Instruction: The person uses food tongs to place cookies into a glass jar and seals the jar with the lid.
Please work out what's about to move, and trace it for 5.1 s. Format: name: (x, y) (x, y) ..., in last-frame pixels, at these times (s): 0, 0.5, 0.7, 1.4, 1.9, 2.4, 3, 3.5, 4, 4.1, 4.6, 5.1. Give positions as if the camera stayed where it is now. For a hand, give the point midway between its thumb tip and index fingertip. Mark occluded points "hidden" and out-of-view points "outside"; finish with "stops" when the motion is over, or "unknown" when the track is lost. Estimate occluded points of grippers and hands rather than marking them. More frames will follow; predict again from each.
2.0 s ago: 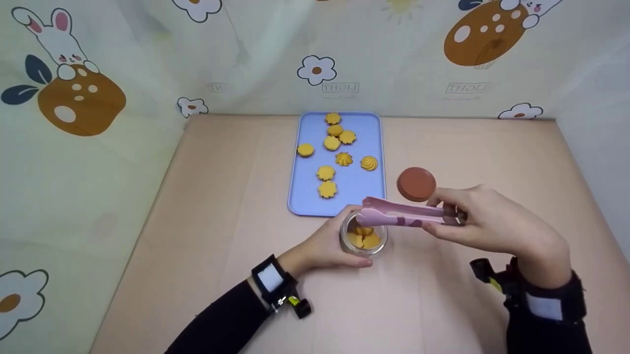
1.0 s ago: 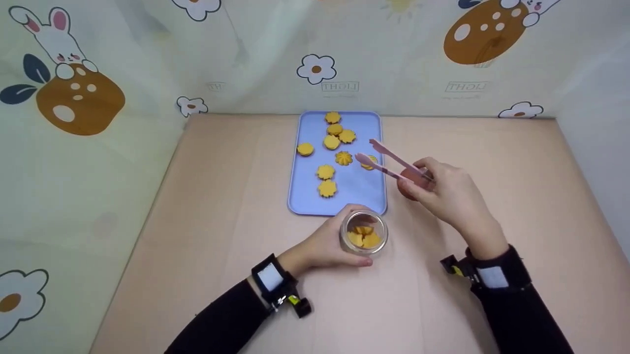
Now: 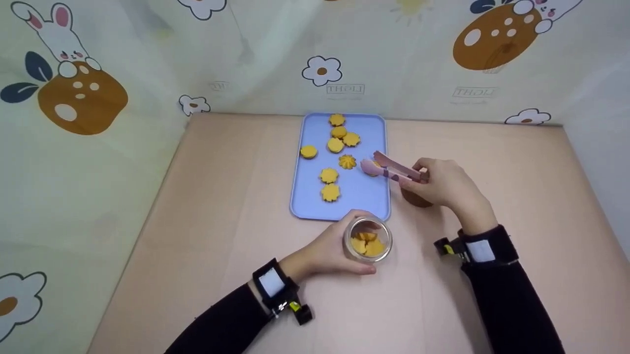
pink food tongs: (395, 169) (397, 171) (396, 171) (396, 177) (393, 177) (391, 178) (402, 169) (408, 183) (412, 207) (412, 212) (411, 231) (410, 236)
round swirled yellow cookie: (375, 165) (375, 165) (375, 165) (372, 173) (371, 173) (371, 173) (376, 161) (369, 178) (366, 206) (367, 211) (371, 233) (364, 248)
right hand: (402, 182) (402, 183) (400, 184) (403, 185) (399, 192) (400, 191) (411, 182) (417, 198) (428, 223) (427, 227) (427, 239) (425, 247)

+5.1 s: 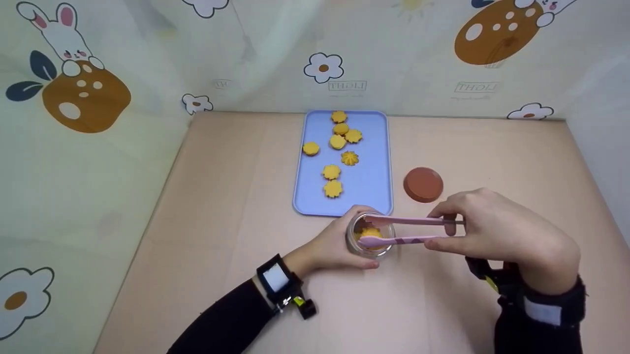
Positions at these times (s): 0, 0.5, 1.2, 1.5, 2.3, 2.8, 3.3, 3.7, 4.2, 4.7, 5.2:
pink food tongs: (412, 230) (412, 219) (378, 172) (368, 180) (362, 190) (363, 190) (371, 179) (384, 167) (412, 157) (424, 210) (426, 224)
flower-shaped yellow cookie: (334, 189) (334, 189) (334, 189) (334, 189) (334, 189) (337, 185) (345, 171) (349, 159) (372, 145) (371, 212) (374, 229)
right hand: (427, 241) (426, 230) (389, 186) (378, 191) (372, 201) (374, 201) (385, 192) (395, 182) (424, 177) (444, 224) (448, 237)

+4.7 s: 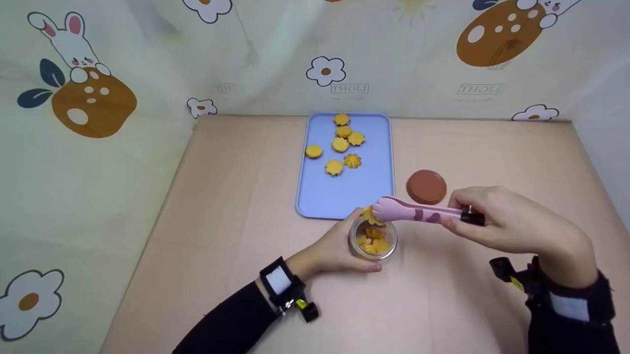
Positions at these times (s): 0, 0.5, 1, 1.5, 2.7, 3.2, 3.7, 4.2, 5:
pink food tongs: (426, 212) (428, 227) (421, 232) (421, 235) (422, 228) (409, 190) (364, 158) (358, 162) (355, 169)
flower-shaped yellow cookie: (373, 214) (376, 232) (370, 238) (376, 247) stops
right hand: (447, 227) (451, 240) (443, 244) (441, 245) (440, 240) (419, 204) (376, 171) (367, 175) (364, 183)

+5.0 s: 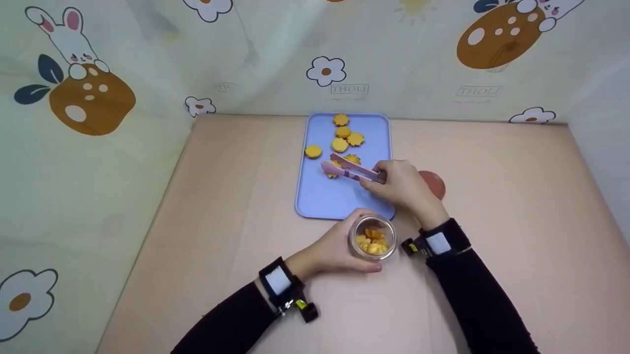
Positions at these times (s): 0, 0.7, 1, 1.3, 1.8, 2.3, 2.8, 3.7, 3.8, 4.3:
pink food tongs: (354, 170) (355, 169) (360, 165) (372, 155) (414, 175) (410, 214) (408, 219) (411, 222) (411, 221) (409, 207)
flower-shaped yellow cookie: (334, 170) (333, 170) (335, 166) (342, 153) (370, 175) (369, 227) (370, 234) stops
right hand: (363, 184) (367, 184) (371, 179) (385, 172) (426, 195) (433, 223) (429, 228) (430, 230) (430, 229) (426, 216)

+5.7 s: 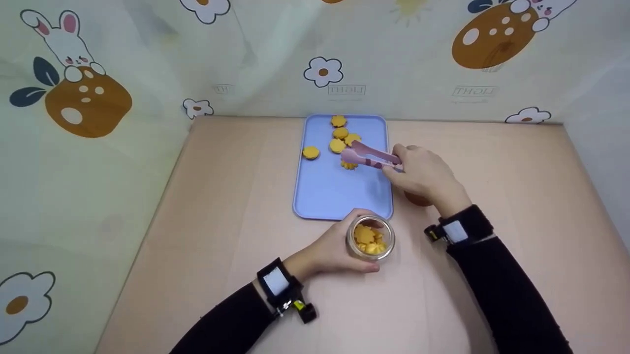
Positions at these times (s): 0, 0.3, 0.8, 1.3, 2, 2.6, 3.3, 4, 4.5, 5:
pink food tongs: (373, 157) (370, 164) (368, 163) (370, 164) (383, 164) (388, 166) (365, 193) (372, 187) (401, 182) (415, 210)
ridged star-shaped yellow cookie: (349, 163) (349, 163) (351, 160) (353, 158) (345, 176) (339, 191) (338, 197) (343, 188) (358, 184) (370, 221)
right hand: (388, 167) (382, 170) (381, 171) (383, 178) (399, 181) (405, 184) (381, 203) (391, 199) (412, 194) (440, 221)

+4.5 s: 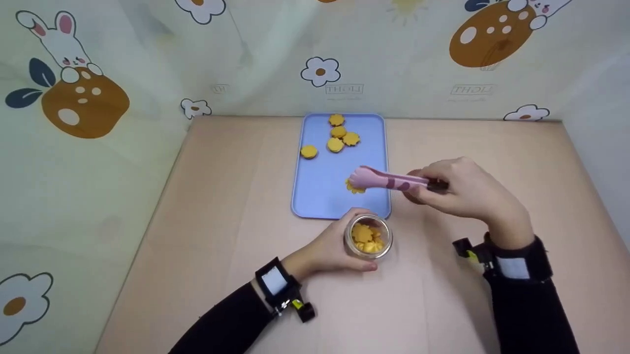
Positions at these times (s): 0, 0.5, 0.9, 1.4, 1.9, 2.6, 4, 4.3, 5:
pink food tongs: (398, 182) (412, 210) (410, 222) (405, 226) (404, 227) (405, 217) (372, 133) (370, 139) (370, 144)
ridged star-shaped yellow cookie: (355, 184) (368, 220) (369, 230) (364, 235) stops
right hand: (409, 194) (437, 221) (431, 231) (428, 235) (429, 235) (429, 227) (383, 150) (380, 155) (379, 160)

